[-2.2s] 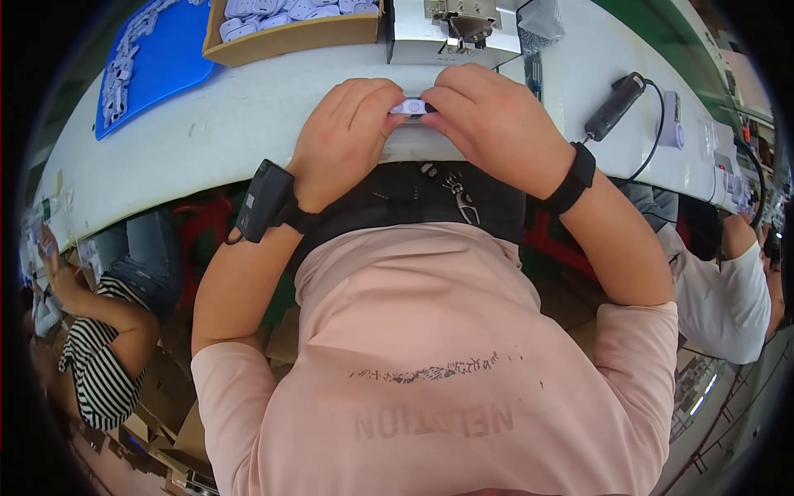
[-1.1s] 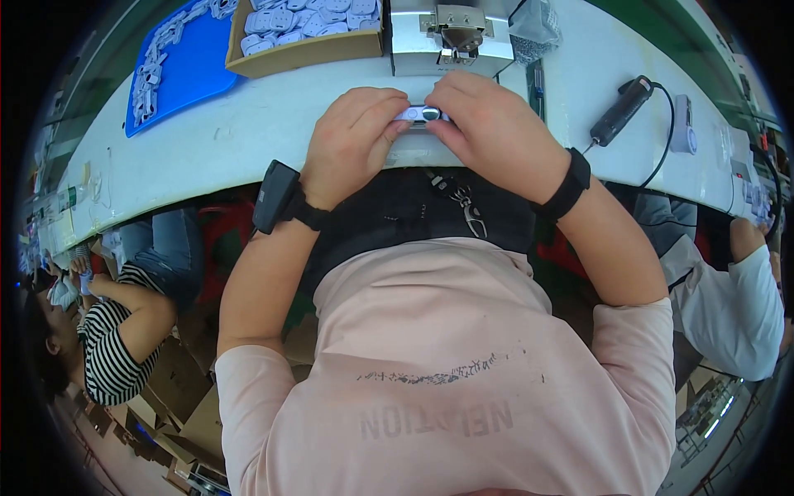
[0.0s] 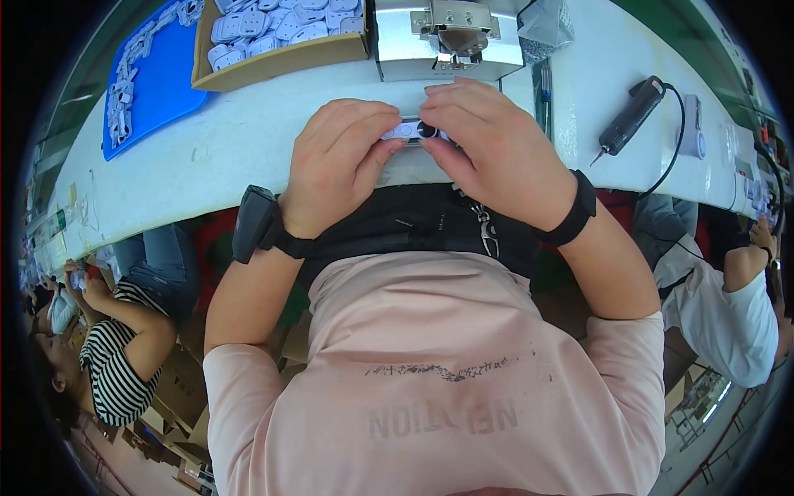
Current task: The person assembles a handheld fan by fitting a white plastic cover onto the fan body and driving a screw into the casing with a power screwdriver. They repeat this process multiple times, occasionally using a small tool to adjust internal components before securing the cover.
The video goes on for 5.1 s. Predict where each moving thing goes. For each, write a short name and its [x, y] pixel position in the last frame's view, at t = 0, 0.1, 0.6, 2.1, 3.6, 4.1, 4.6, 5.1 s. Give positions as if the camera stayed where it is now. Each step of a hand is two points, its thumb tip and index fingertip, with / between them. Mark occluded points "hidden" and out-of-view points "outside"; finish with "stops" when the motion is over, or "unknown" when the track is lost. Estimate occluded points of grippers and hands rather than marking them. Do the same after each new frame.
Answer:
lavender handheld fan body: [413, 136] [413, 136] [405, 139] [357, 131] [365, 111] [344, 143] [371, 166] [356, 164]
narrow cover with black dot: [412, 129] [414, 129] [417, 128] [384, 196] [396, 159] [373, 178] [384, 189] [381, 189]
left hand: [397, 142]/[398, 120] [398, 141]/[399, 120] [404, 145]/[407, 122] [390, 194]/[394, 139] [355, 179]/[366, 141] [366, 186]/[362, 138] [379, 201]/[381, 150] [368, 200]/[373, 145]
right hand: [438, 149]/[429, 120] [441, 147]/[431, 118] [445, 145]/[434, 118] [461, 182]/[438, 154] [462, 184]/[465, 143] [407, 198]/[393, 146] [414, 198]/[399, 149] [409, 200]/[392, 151]

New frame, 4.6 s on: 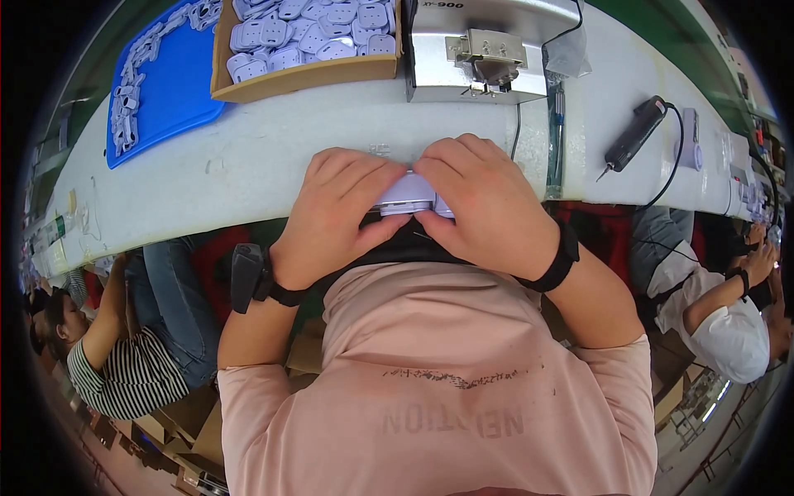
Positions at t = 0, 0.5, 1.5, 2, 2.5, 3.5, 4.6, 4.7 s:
lavender handheld fan body: [409, 192] [395, 190] [389, 186] [108, 213] [111, 189] [96, 194] stops
lavender handheld fan body: hidden hidden hidden hidden [691, 92] [697, 157] [506, 144] [506, 143]
left hand: [400, 220]/[404, 171] [390, 218]/[396, 166] [388, 206]/[396, 154] [139, 245]/[129, 227] [106, 206]/[98, 207] outside [302, 15]/outside [299, 17]/outside
right hand: [435, 217]/[422, 170] [430, 219]/[415, 172] [427, 204]/[410, 163] [549, 191]/[557, 155] [672, 174]/[677, 167] [706, 182]/[718, 158] [498, 171]/[507, 120] [498, 170]/[507, 120]

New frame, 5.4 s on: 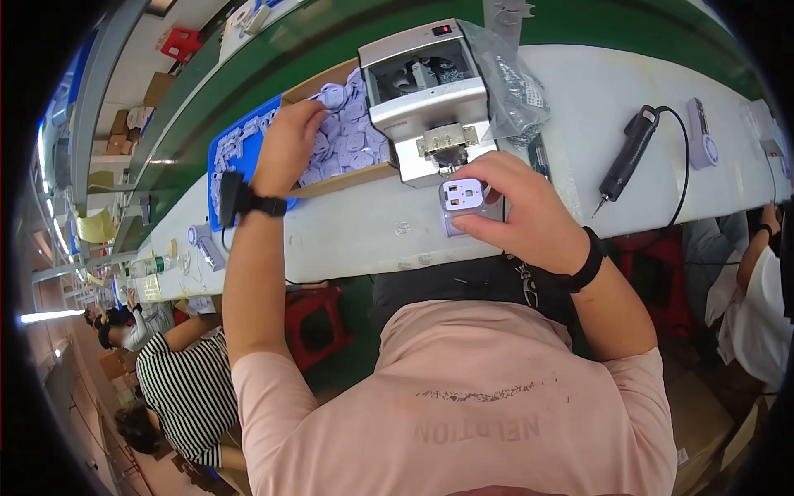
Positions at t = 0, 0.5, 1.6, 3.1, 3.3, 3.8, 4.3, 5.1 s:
lavender handheld fan body: [463, 202] [458, 215] [454, 208] [459, 208] [452, 213] [451, 219] [456, 214] [418, 231]
rounded plastic end cap: [331, 95] [452, 206] [468, 170] [477, 188] [475, 198] [470, 214] [439, 226] [445, 236]
black power screwdriver: [629, 154] [629, 154] [629, 154] [629, 154] [629, 154] [629, 154] [629, 154] [615, 173]
left hand: [321, 120]/[327, 109] [456, 208]/[462, 183] [448, 224]/[446, 209] [468, 228]/[446, 164] [466, 233]/[447, 170] [471, 238]/[459, 193] [455, 250]/[440, 212] [457, 261]/[448, 234]
right hand: [466, 220]/[461, 181] [460, 227]/[459, 187] [461, 230]/[455, 192] [488, 208]/[474, 158] [476, 219]/[461, 180] [481, 228]/[465, 191] [623, 140]/[629, 146] [577, 198]/[583, 157]

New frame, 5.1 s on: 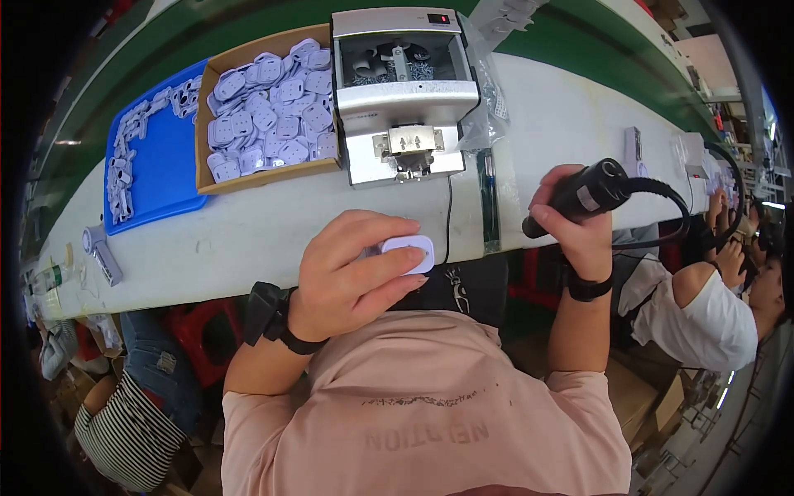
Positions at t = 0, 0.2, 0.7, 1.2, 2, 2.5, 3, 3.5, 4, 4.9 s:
lavender handheld fan body: [387, 252] [388, 251] [404, 261] [406, 247] [429, 265] [397, 259] [411, 244] [418, 240] [406, 239] [375, 240]
rounded plastic end cap: [408, 254] [408, 263] [413, 258] [417, 244] [435, 262] [409, 253] [419, 240] [426, 235] [430, 240] [441, 240]
black power screwdriver: [578, 198] [624, 231] [491, 89] [488, 392] [464, 390] [507, 93] [522, 388] [506, 384] [643, 213] [544, 177]
left hand: [417, 280]/[418, 255] [417, 285]/[418, 262] [425, 275]/[419, 251] [430, 256]/[422, 222] [446, 277]/[440, 241] [429, 277]/[402, 245] [431, 260]/[425, 235] [437, 262]/[436, 242] [421, 264]/[419, 203] [154, 127]/[145, 130]
right hand: [534, 216]/[546, 178] [575, 229]/[612, 166] [425, 127]/[439, 73] unknown

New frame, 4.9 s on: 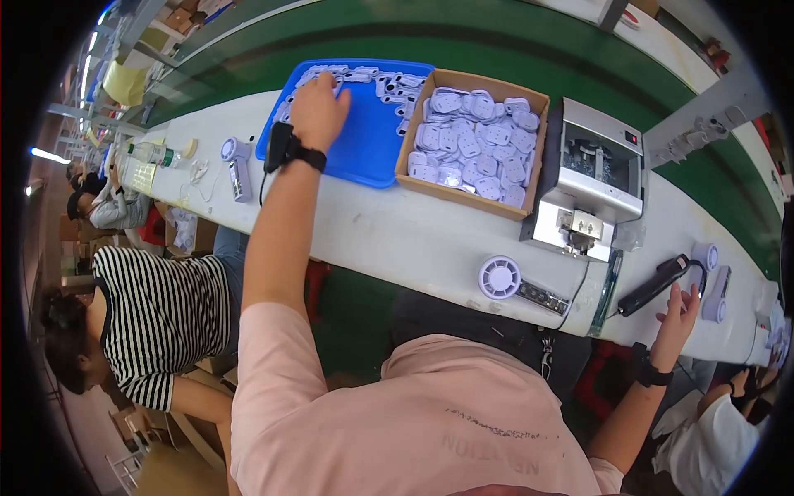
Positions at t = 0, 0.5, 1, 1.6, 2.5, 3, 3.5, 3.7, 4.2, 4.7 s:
lavender handheld fan body: [519, 286] [519, 286] [519, 286] [519, 286] [519, 286] [525, 284] [523, 282] [523, 281] [508, 273] [503, 268]
narrow cover with black dot: hidden [425, 193] [549, 295] [517, 319] [502, 312] [509, 314] [510, 312] stops
small clear-handled screwdriver: hidden hidden hidden hidden [633, 270] [565, 275] [543, 277] [538, 271] [520, 262] [507, 253]
left hand: [347, 91]/[336, 88] [418, 195]/[403, 185] [492, 298]/[493, 281] [493, 322]/[517, 307] [483, 314]/[495, 303] [490, 317]/[500, 304] [491, 315]/[501, 303] [491, 314]/[502, 301] [490, 310]/[502, 298] [488, 308]/[499, 295]
right hand: [679, 287]/[691, 284] [591, 332]/[599, 307] [553, 310]/[558, 292] [518, 331]/[529, 319] [631, 273]/[631, 270] [555, 286]/[566, 265] [542, 287]/[537, 267] [538, 283]/[532, 263] [525, 274]/[516, 254] [519, 266]/[511, 248]

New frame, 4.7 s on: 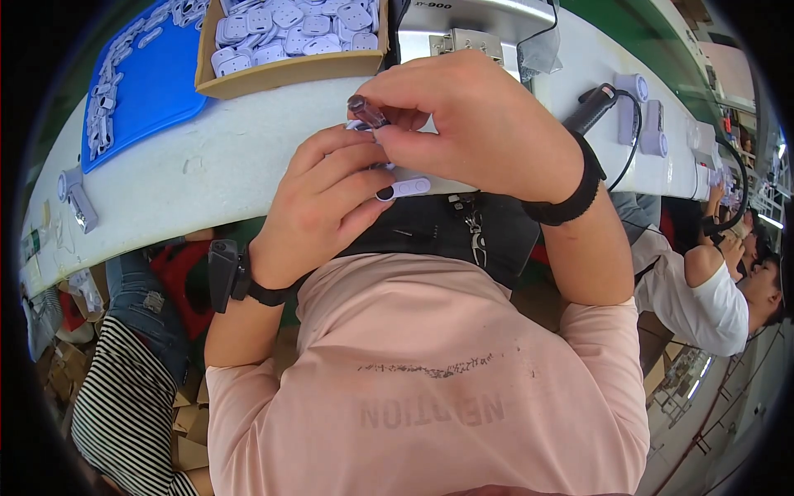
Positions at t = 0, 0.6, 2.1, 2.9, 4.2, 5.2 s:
lavender handheld fan body: [378, 143] [425, 153] [425, 153] [419, 151] [428, 176] [437, 175]
narrow cover with black dot: [404, 188] [402, 166] [393, 153] [419, 158] [419, 193] [428, 193]
small clear-handled screwdriver: [368, 115] [557, 117] [563, 98] [528, 103] stops
left hand: [379, 201]/[386, 180] [369, 183]/[379, 155] [369, 174]/[375, 143] [401, 174]/[416, 143] [407, 204]/[418, 162] [408, 197]/[429, 157]
right hand: [395, 129]/[373, 109] [556, 116]/[564, 91] [565, 88]/[571, 71] [450, 172]/[444, 152] [441, 206]/[437, 160] [442, 198]/[437, 152]

